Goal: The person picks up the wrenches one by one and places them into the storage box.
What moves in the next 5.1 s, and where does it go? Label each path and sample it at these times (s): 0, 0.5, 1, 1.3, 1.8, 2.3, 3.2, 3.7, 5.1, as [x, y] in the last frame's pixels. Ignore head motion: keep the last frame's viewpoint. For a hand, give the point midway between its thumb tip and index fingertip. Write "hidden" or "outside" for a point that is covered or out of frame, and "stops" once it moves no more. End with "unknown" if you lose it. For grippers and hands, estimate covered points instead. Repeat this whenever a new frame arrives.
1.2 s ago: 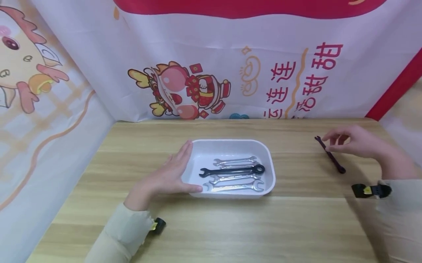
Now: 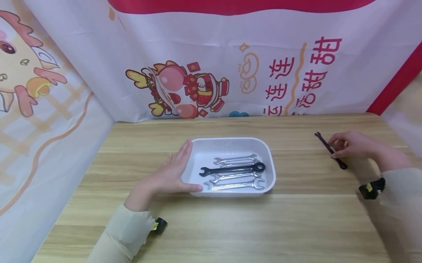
small black combination wrench: [331, 150] [329, 150] [327, 150] [329, 151] [334, 151] [340, 146] [345, 137] [345, 134] [307, 134]
right hand: [325, 152] [324, 151] [325, 152] [325, 153] [328, 153] [335, 148] [339, 139] [339, 136] [304, 138]

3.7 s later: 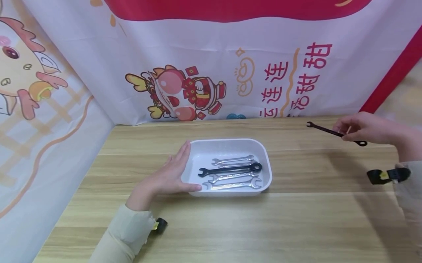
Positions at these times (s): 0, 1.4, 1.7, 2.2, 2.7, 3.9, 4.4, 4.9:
small black combination wrench: [337, 134] [301, 134] [293, 133] [278, 134] [261, 137] [232, 154] [231, 158] [231, 160]
right hand: [331, 136] [298, 138] [290, 136] [276, 137] [259, 140] [232, 157] [232, 160] [232, 161]

